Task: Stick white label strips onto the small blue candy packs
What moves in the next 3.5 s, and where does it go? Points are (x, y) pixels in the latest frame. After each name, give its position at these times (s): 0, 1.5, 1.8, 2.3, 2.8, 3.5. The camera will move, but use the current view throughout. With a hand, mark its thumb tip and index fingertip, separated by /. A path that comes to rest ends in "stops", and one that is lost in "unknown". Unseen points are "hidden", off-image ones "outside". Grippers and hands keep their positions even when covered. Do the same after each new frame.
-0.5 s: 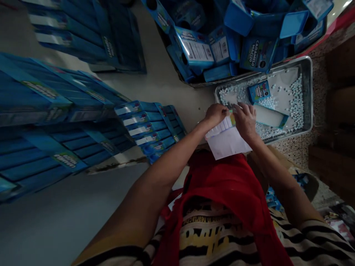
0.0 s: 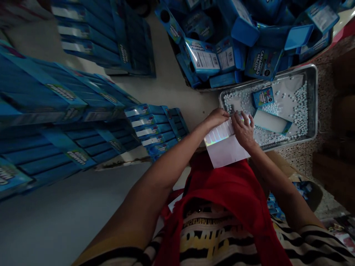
white label sheet: (226, 144) (222, 127) stops
small white label strip: hidden (213, 139) (191, 164) (151, 157) (153, 149) (162, 146)
left hand: (228, 119)/(231, 121) (203, 117)/(215, 124) (184, 159)/(188, 153) (141, 157)/(142, 158) (144, 150)/(145, 150) (153, 146)/(157, 139)
right hand: (236, 125)/(230, 116) (212, 153)/(224, 153) (186, 170)/(201, 167) (153, 157)/(166, 155) (162, 145)/(166, 147) (165, 143)/(174, 143)

